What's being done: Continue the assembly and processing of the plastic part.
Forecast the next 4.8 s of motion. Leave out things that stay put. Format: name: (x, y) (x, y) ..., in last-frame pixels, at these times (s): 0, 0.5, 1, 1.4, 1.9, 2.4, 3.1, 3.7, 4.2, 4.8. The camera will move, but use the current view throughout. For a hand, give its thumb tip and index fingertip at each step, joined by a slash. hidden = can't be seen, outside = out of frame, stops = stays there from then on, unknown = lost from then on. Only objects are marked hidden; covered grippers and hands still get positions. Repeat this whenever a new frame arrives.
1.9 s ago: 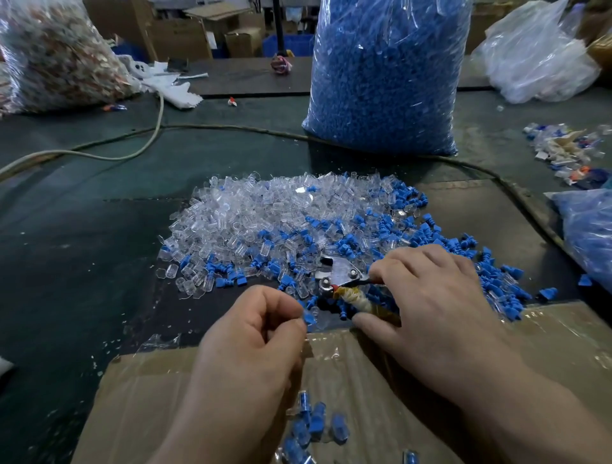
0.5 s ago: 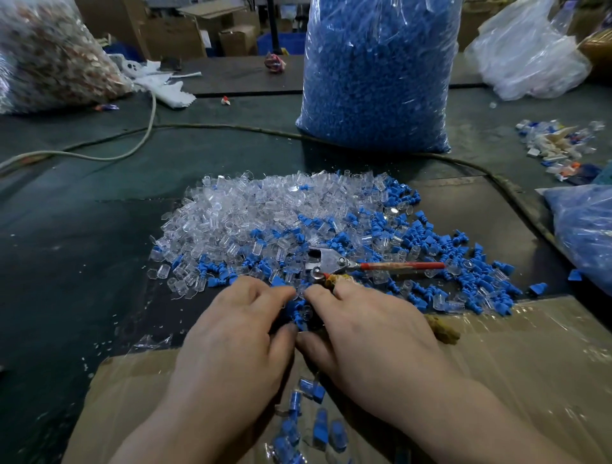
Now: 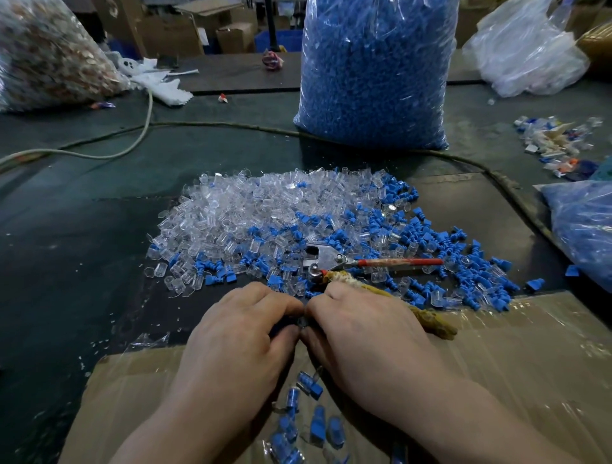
metal pliers with red and yellow-wrapped handles: (361, 273) (361, 273) (361, 273) (361, 273) (361, 273) (361, 273) (356, 272) (342, 260) (328, 296) (338, 290)
small blue plastic plug: hidden hidden (310, 318) (314, 309) (320, 294) (312, 303) (294, 302) (271, 282) (266, 284) (252, 276)
small clear plastic cap: hidden (279, 298) (287, 301) (271, 287) (282, 285) (307, 303) (291, 296) (273, 275) (264, 272) (253, 268)
left hand: (301, 321)/(312, 308) (274, 287)/(269, 293) (268, 297)/(288, 306) (255, 288)/(270, 287) (276, 292)/(281, 283) (309, 328)/(309, 300) (286, 314)/(289, 302) (265, 294)/(266, 290) (268, 296)/(268, 289) (250, 287)/(249, 281)
right hand: (294, 316)/(303, 320) (293, 319)/(292, 297) (295, 320)/(293, 303) (319, 310)/(308, 309) (326, 298)/(312, 286) (318, 305)/(304, 297) (350, 300)/(370, 227) (357, 301)/(348, 258) (344, 332)/(329, 277) (349, 321)/(341, 281)

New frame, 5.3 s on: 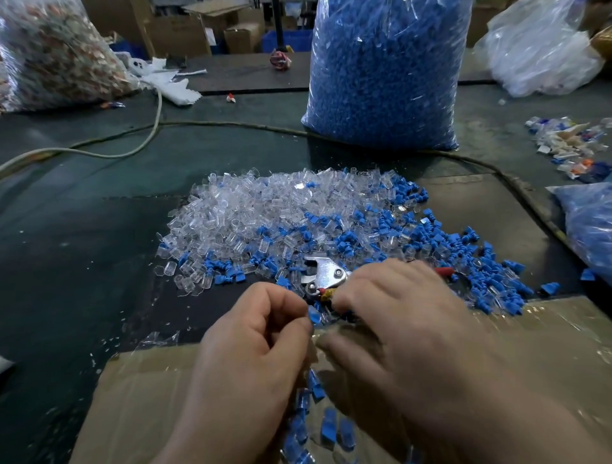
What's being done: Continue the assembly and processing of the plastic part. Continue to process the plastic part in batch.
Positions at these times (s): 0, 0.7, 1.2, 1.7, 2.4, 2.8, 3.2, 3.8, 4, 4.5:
metal pliers with red and yellow-wrapped handles: (333, 279) (352, 274) (352, 274) (352, 274) (352, 274) (352, 274) (352, 274) (352, 274) (352, 274) (346, 281)
small blue plastic plug: (313, 315) (338, 335) hidden hidden hidden hidden hidden hidden hidden hidden
small blue plastic plug: hidden hidden hidden hidden (313, 312) (312, 316) (304, 306) (291, 295) (308, 314) (301, 303)
left hand: (308, 319)/(310, 304) (330, 325)/(334, 326) (334, 358)/(323, 358) (315, 324)/(310, 319) (314, 328)/(306, 326) (311, 333)/(306, 333) (299, 293)/(300, 302) (294, 310)/(288, 290) (311, 322)/(304, 305) (307, 328)/(298, 305)
right hand: (324, 325)/(332, 310) (328, 323)/(342, 365) (319, 325)/(309, 310) (320, 313)/(318, 320) (316, 308)/(313, 310) (318, 313)/(308, 309) (315, 316)/(299, 309) (284, 382)/(280, 369) (311, 332)/(307, 311) (363, 301)/(348, 225)

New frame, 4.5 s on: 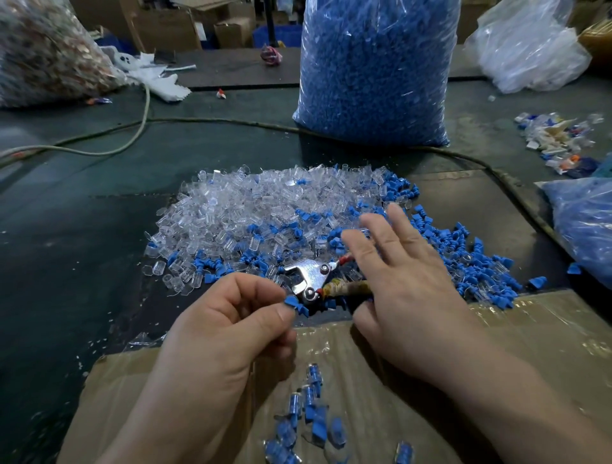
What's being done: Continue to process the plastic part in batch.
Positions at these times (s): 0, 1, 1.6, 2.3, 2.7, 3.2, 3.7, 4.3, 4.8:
metal pliers with red and yellow-wrapped handles: (338, 277) (342, 274) (333, 300) (333, 302) (340, 283) (345, 268) stops
small blue plastic plug: (292, 301) (273, 283) (273, 288) (276, 292) (298, 317) (317, 310) (326, 354) hidden hidden
left hand: (298, 326)/(289, 303) (276, 300)/(269, 287) (270, 307)/(268, 291) (274, 296)/(272, 291) (292, 318)/(301, 313) (300, 293)/(303, 303) (319, 356)/(311, 353) (281, 308)/(275, 265) (286, 317)/(278, 311)
right hand: (355, 298)/(340, 221) (346, 299)/(344, 281) (340, 334)/(324, 283) (330, 331)/(329, 308) (331, 302)/(344, 263) (319, 307)/(330, 323) (323, 334)/(351, 368) (291, 324)/(302, 303) (314, 310)/(309, 306)

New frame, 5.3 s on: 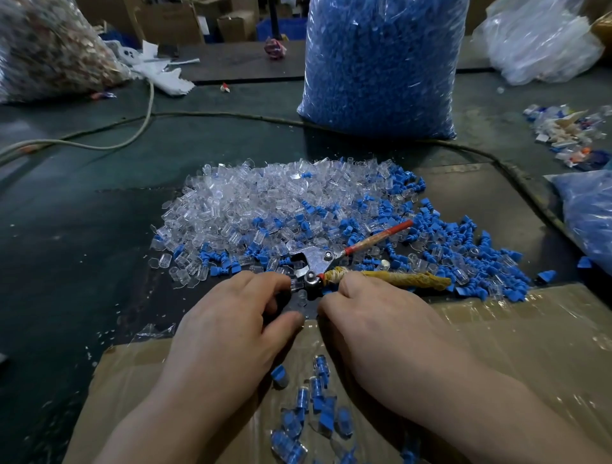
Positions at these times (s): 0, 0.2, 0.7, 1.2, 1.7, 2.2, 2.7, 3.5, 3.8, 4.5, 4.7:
metal pliers with red and yellow-wrapped handles: (347, 263) (347, 263) (347, 263) (347, 263) (347, 263) (347, 263) (341, 267) (338, 277) (333, 284) (335, 290) (336, 290)
small blue plastic plug: hidden hidden hidden (312, 298) (317, 296) (309, 294) (302, 293) (280, 275) (276, 279) (279, 281) (284, 286)
left hand: (305, 311)/(299, 277) (312, 314)/(314, 282) (319, 311)/(307, 303) (307, 308)/(310, 287) (325, 312)/(316, 282) (330, 321)/(326, 297) (305, 307)/(305, 297) (281, 288)/(277, 273) (277, 291)/(277, 273) (278, 295)/(283, 276) (282, 295)/(286, 275)
right hand: (331, 317)/(325, 317) (321, 311)/(307, 303) (312, 309)/(308, 312) (321, 301)/(306, 299) (318, 288)/(314, 287) (315, 302)/(298, 295) (337, 293)/(346, 228) (354, 302)/(348, 264) (346, 311)/(337, 266) (345, 327)/(324, 269) (338, 322)/(328, 284)

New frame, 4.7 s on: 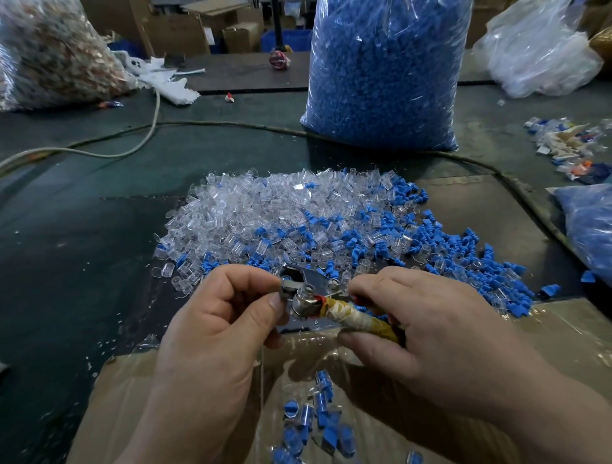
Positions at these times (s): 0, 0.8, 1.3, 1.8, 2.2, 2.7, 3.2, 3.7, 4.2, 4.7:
metal pliers with red and yellow-wrapped handles: (338, 304) (350, 295) (355, 289) stops
small blue plastic plug: (285, 299) (301, 313) (326, 321) (339, 342) hidden hidden hidden hidden hidden hidden
left hand: (283, 309)/(288, 289) (296, 317)/(299, 307) (320, 327)/(328, 317) (331, 336)/(326, 340) (333, 386)/(323, 380) (281, 320)/(284, 302) (281, 309)/(290, 309) (287, 320)/(294, 301) (314, 319)/(327, 306) (313, 337)/(333, 305)
right hand: (339, 337)/(330, 297) (344, 321)/(356, 275) (329, 321)/(329, 329) (328, 330)/(340, 368) (310, 371)/(329, 366) (318, 334)/(312, 335) (315, 327)/(311, 321) (316, 331)/(318, 336) (328, 304)/(316, 298) (336, 341)/(310, 300)

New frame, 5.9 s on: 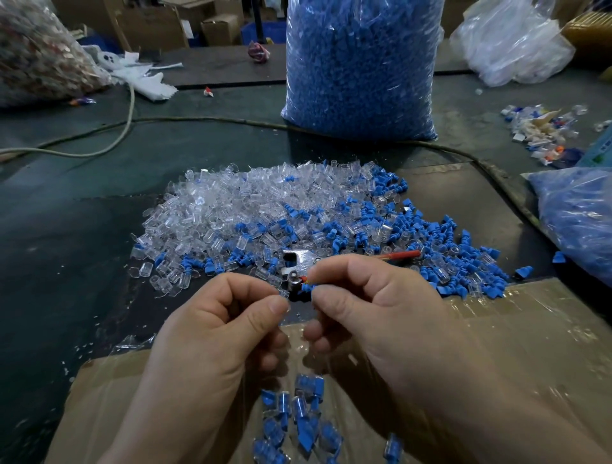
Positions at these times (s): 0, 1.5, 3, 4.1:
metal pliers with red and yellow-wrapped handles: (308, 260) (328, 278) (319, 299) (324, 265)
small blue plastic plug: (307, 288) (284, 302) (260, 289) (296, 307)
left hand: (294, 310)/(277, 302) (284, 315)/(284, 304) (258, 306)/(261, 288) (290, 318)/(297, 296)
right hand: (314, 292)/(304, 279) (324, 300)/(332, 244) (326, 325)/(320, 278) (301, 322)/(305, 316)

